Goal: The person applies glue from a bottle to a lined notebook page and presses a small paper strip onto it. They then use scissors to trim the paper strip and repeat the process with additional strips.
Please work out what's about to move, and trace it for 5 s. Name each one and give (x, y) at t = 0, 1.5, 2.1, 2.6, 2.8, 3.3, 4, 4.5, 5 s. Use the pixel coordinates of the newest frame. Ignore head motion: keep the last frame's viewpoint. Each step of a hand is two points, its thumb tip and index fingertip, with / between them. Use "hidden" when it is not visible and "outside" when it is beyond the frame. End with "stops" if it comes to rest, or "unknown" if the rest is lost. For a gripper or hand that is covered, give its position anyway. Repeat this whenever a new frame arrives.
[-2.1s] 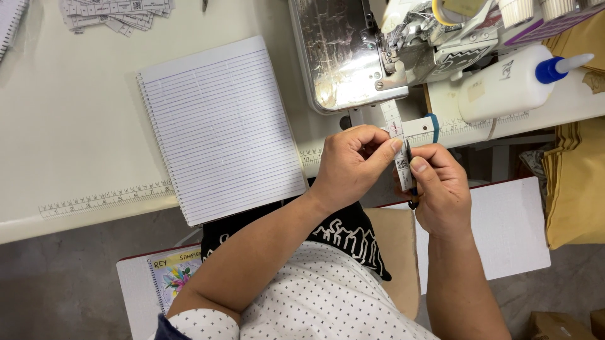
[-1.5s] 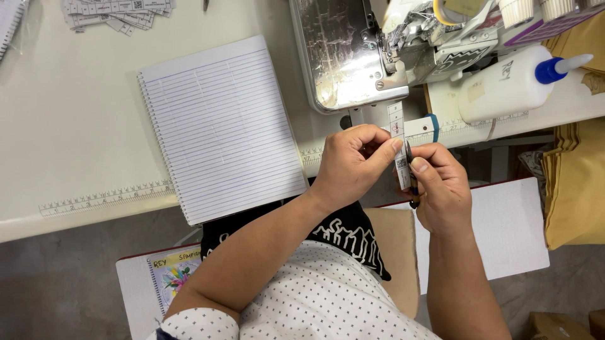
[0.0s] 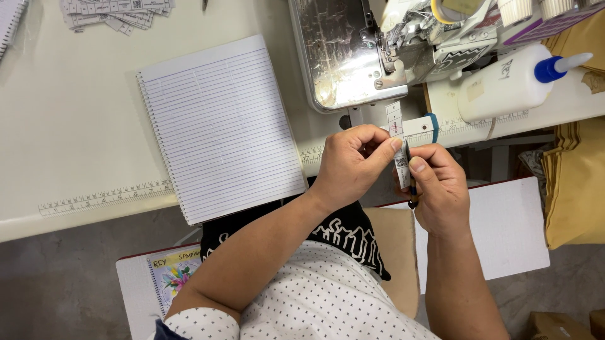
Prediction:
white printed paper strip with QR code: (399, 144) (401, 149) (402, 151) (401, 150) (402, 150) (402, 150) (402, 152) (406, 159) (404, 158)

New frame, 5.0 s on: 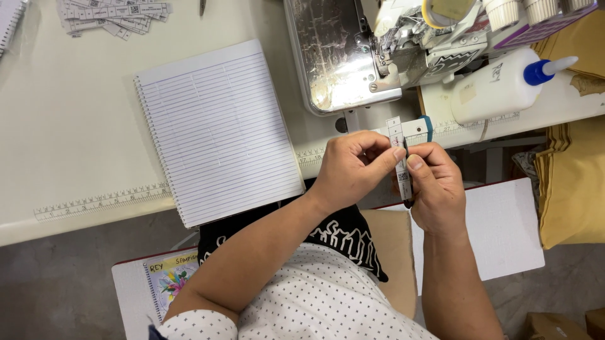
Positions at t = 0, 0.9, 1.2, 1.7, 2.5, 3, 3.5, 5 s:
white printed paper strip with QR code: (400, 159) (399, 163) (399, 163) (400, 159) (404, 156) (393, 149) (362, 157) (386, 145)
small black scissors (thread snips): (409, 172) (409, 165) (408, 164) (407, 153) (410, 150) (412, 140) (407, 127) (416, 186)
left hand: (397, 145)/(392, 156) (394, 142)/(392, 156) (394, 142)/(392, 154) (395, 134)/(395, 147) (400, 137)/(399, 148) (387, 137)/(385, 149) (362, 147)/(356, 154) (394, 154)/(393, 165)
right hand: (415, 158)/(404, 157) (415, 153)/(401, 148) (414, 150)/(403, 147) (412, 144)/(403, 143) (418, 137)/(407, 137) (410, 120)/(401, 126) (403, 125)/(406, 101) (399, 168)/(397, 168)

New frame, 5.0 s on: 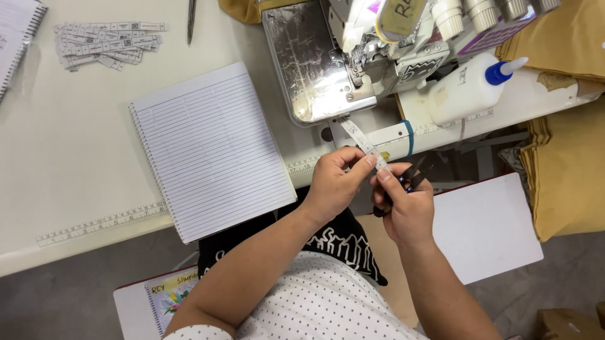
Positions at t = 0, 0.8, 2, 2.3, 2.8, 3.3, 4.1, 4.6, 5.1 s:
white printed paper strip with QR code: (368, 149) (376, 144) (373, 142) (374, 141) (380, 143) (379, 142) (366, 146) (338, 173) (304, 175)
small black scissors (thread snips): (399, 186) (394, 194) (393, 189) (393, 187) (396, 184) (396, 180) (385, 133) (382, 142) (399, 173)
left hand: (375, 157)/(375, 167) (379, 156)/(376, 169) (377, 155)/(375, 168) (377, 154)/(374, 168) (383, 159)/(380, 173) (383, 158)/(381, 171) (371, 160)/(369, 171) (342, 193)/(341, 203) (315, 201)/(314, 209)
right hand: (382, 170)/(380, 170) (400, 177)/(378, 174) (396, 170)/(379, 173) (397, 169)/(380, 173) (400, 165)/(384, 162) (399, 163)/(385, 152) (383, 132)/(391, 118) (356, 159)/(385, 124) (370, 174)/(370, 171)

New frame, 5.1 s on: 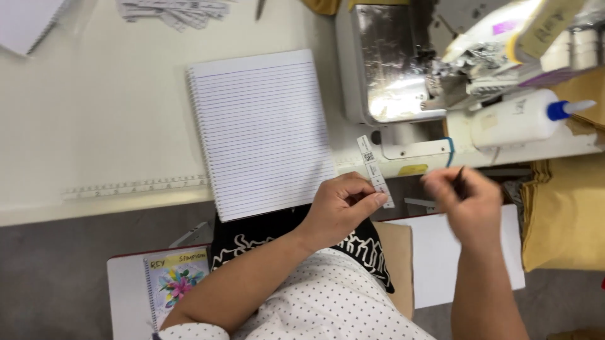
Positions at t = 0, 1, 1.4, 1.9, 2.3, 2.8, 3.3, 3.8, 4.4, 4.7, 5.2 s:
white printed paper strip with QR code: (375, 171) (247, 107) (240, 95) (240, 85) (247, 79) (248, 77) stops
small black scissors (thread snips): (459, 184) (312, 99) (292, 83) (296, 74) (295, 68) (295, 64) (295, 63) (297, 63) (301, 57) (298, 56) (303, 56)
left hand: (384, 198)/(380, 206) (188, 101)/(190, 107) (194, 70)/(190, 39) (194, 76)/(192, 83) (200, 69)/(193, 83) (205, 71)/(194, 80) (206, 70)/(195, 78) (205, 70)/(194, 77) (189, 57)/(179, 59) (202, 70)/(187, 62) (201, 68)/(185, 61)
right hand: (429, 181)/(427, 178) (289, 104)/(294, 110) (271, 87)/(266, 89) (275, 77)/(280, 82) (278, 71)/(292, 79) (276, 68)/(289, 73) (276, 68)/(288, 74) (278, 68)/(289, 73) (280, 58)/(288, 52) (275, 62)/(285, 51) (280, 58)/(289, 46)

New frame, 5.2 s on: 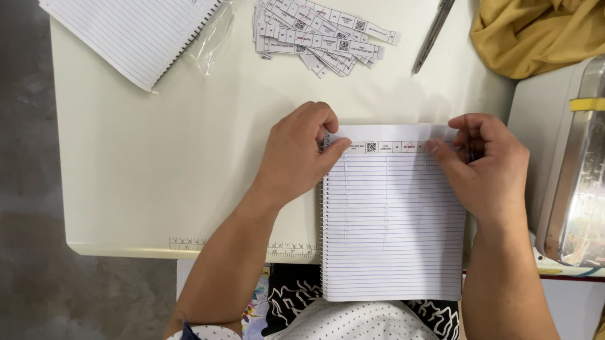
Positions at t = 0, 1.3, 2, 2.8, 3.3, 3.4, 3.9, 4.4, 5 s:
small black scissors (thread snips): (474, 148) (595, 225) outside outside outside outside outside outside outside
white printed paper strip with QR code: hidden hidden hidden (451, 193) outside outside outside outside outside
left hand: (343, 143)/(329, 136) (337, 64)/(336, 48) (339, 55)/(343, 42) (449, 193)/(473, 187) outside outside outside outside outside
right hand: (438, 140)/(454, 127) (526, 214)/(586, 185) outside outside outside outside outside/(604, 291) outside outside

